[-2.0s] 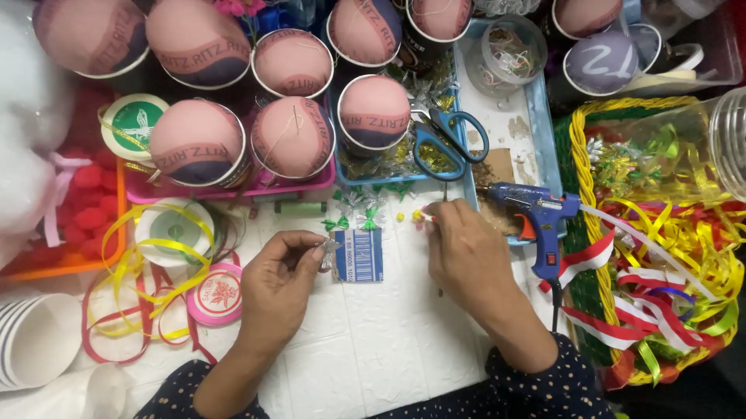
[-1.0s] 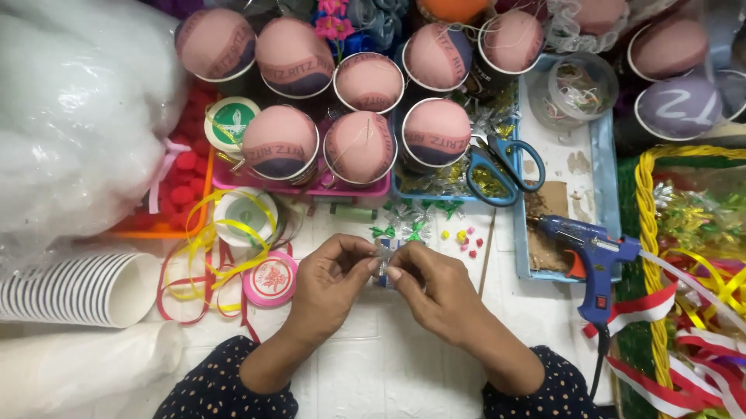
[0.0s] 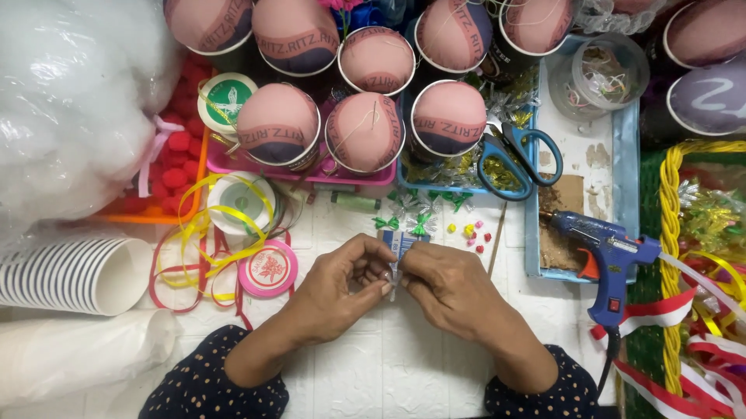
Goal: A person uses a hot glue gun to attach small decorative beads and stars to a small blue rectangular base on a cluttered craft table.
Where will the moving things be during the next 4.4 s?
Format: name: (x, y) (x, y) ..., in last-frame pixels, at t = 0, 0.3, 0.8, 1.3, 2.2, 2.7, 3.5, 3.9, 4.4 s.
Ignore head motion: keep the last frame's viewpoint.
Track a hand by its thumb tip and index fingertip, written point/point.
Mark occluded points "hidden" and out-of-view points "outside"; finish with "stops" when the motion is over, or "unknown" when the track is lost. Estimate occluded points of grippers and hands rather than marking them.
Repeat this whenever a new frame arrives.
silver foil bow: (393, 277) (397, 262) (391, 273) stops
left hand: (388, 285)/(393, 261) (383, 276)/(390, 248) (389, 271)/(393, 264) (386, 267)/(385, 261) (378, 268)/(381, 258) (383, 267)/(386, 260) (383, 265)/(386, 257) (362, 237)/(370, 229) (373, 228)/(375, 218)
right hand: (407, 277)/(410, 283) (418, 248)/(401, 252) (397, 268)/(393, 273) (405, 261)/(409, 272) (405, 268)/(405, 282) (405, 269)/(406, 281) (409, 263)/(417, 272) (410, 262)/(413, 255) (415, 254)/(414, 247)

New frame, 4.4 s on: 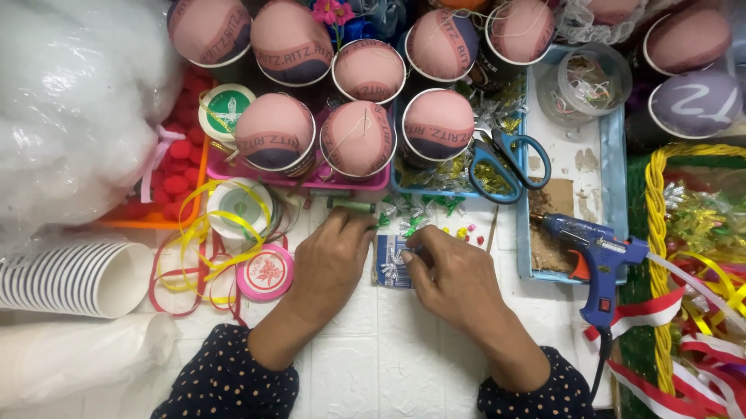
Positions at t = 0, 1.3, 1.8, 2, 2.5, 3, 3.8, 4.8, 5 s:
left hand: (369, 229)/(371, 219) (391, 273)/(392, 279) (391, 273)/(391, 276) (387, 268)/(389, 271) (389, 263)/(388, 270) (384, 263)/(391, 252) (387, 266)/(391, 262) (389, 270)/(392, 275) (388, 271)/(388, 280)
right hand: (411, 254)/(410, 248) (415, 262)/(406, 268) (408, 258)/(396, 255) (404, 261)/(399, 265) (400, 266)/(419, 281) (401, 270)/(408, 281) (412, 257)/(403, 267) (403, 261)/(404, 273) (403, 267)/(412, 282)

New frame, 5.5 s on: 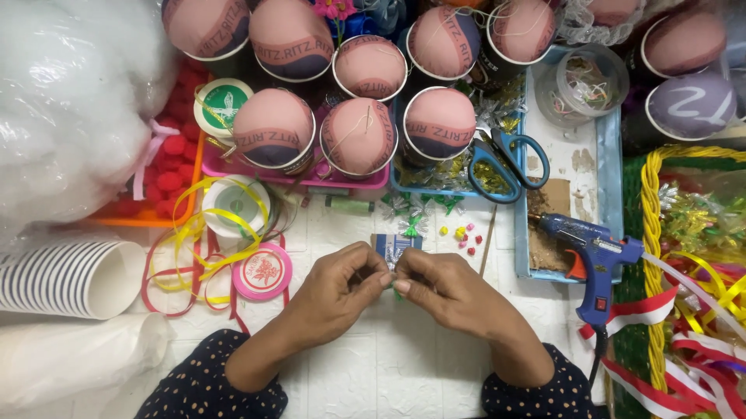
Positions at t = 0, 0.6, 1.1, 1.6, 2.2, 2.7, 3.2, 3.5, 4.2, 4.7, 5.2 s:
blue hot glue gun: (593, 246) (593, 246) (593, 246) (593, 246) (598, 247) (619, 260) (617, 308) (501, 318) (481, 298) stops
green foil bow: (396, 285) (395, 266) (394, 272) (386, 278) (383, 258) (382, 251) (383, 251) (383, 253) stops
left hand: (388, 275)/(384, 283) (383, 267)/(385, 264) (390, 273)/(400, 265) (379, 270)/(378, 279) (369, 262)/(371, 253) (363, 260)/(382, 251) (371, 259)/(378, 239) (370, 259)/(377, 242) (364, 259)/(376, 256) stops
right hand: (396, 283)/(406, 292) (399, 264)/(394, 270) (395, 270)/(401, 276) (394, 279)/(403, 281) (614, 283)/(628, 270) (596, 289)/(624, 288) (583, 330)/(593, 309) (485, 338)/(501, 345) (466, 312)/(471, 321) stops

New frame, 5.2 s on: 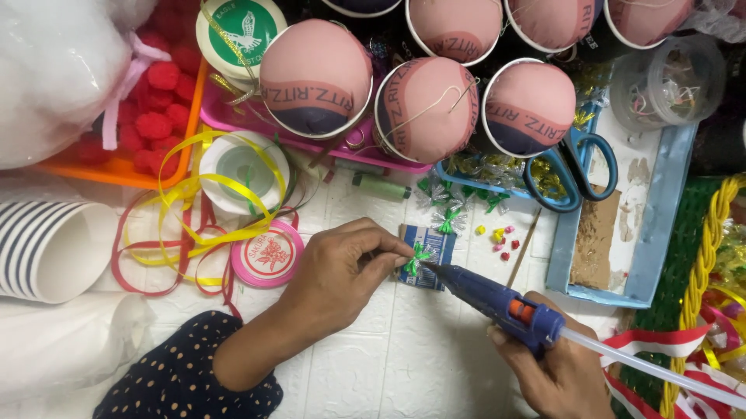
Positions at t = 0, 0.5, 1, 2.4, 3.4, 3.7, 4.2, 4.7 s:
blue hot glue gun: (513, 311) (514, 311) (523, 312) (539, 309) (543, 326) (590, 335) (577, 323) (571, 317)
green foil bow: (415, 258) (421, 258) (429, 261) (441, 266) (444, 270) (444, 270) (445, 273) (454, 280)
small blue rectangular card: (427, 256) (427, 256) (427, 256) (431, 259) (433, 261) (447, 259) stops
left hand: (394, 256)/(408, 254) (399, 256)/(414, 253) (405, 262)/(420, 259) (416, 267)/(432, 264) (425, 267)/(438, 266) (423, 268)/(437, 266) (419, 272)/(433, 267) (426, 271)/(443, 275)
right hand: (497, 329)/(499, 332) (499, 334)/(503, 329) (506, 335)/(506, 325) (516, 331)/(510, 325) (520, 351)/(519, 349) (557, 354)/(547, 345) (546, 341)/(543, 322) (539, 335)/(536, 315)

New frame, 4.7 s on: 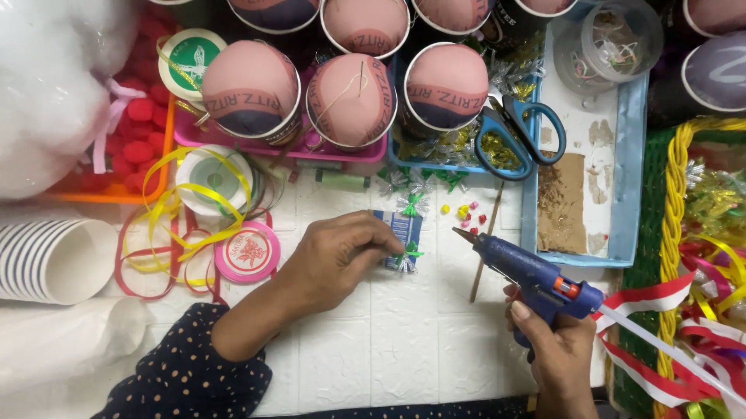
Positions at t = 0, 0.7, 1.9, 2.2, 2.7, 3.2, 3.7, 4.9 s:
blue hot glue gun: (543, 282) (548, 286) (538, 300) (511, 307) (496, 305) (494, 301) (496, 299) (498, 293)
right hand: (517, 304)/(516, 287) (519, 305)/(521, 287) (512, 319)/(515, 300) (489, 330)/(488, 317) (478, 324)/(485, 298) (476, 324)/(480, 334) (479, 322)/(483, 326) (478, 316)/(472, 308)

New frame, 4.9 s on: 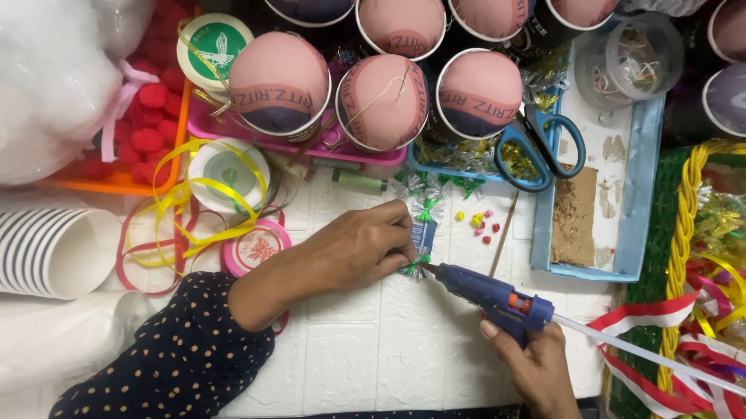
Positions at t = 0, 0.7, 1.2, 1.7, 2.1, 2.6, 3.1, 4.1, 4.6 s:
blue hot glue gun: (505, 303) (505, 302) (505, 302) (503, 302) (503, 301) (500, 296) (581, 289) (625, 236) (625, 236)
left hand: (401, 259)/(407, 258) (400, 259)/(407, 261) (399, 260)/(407, 260) (400, 259)/(408, 259) (407, 253)/(415, 249) (410, 252)/(415, 245) (412, 249)/(410, 245) (395, 245)/(396, 245) (395, 237)/(396, 236)
right hand: (485, 324)/(478, 315) (486, 323)/(479, 312) (485, 323)/(477, 314) (485, 323)/(479, 316) (484, 323)/(477, 311) (483, 322)/(473, 312) (553, 313)/(543, 312) (590, 280)/(591, 286) (505, 269)/(506, 280)

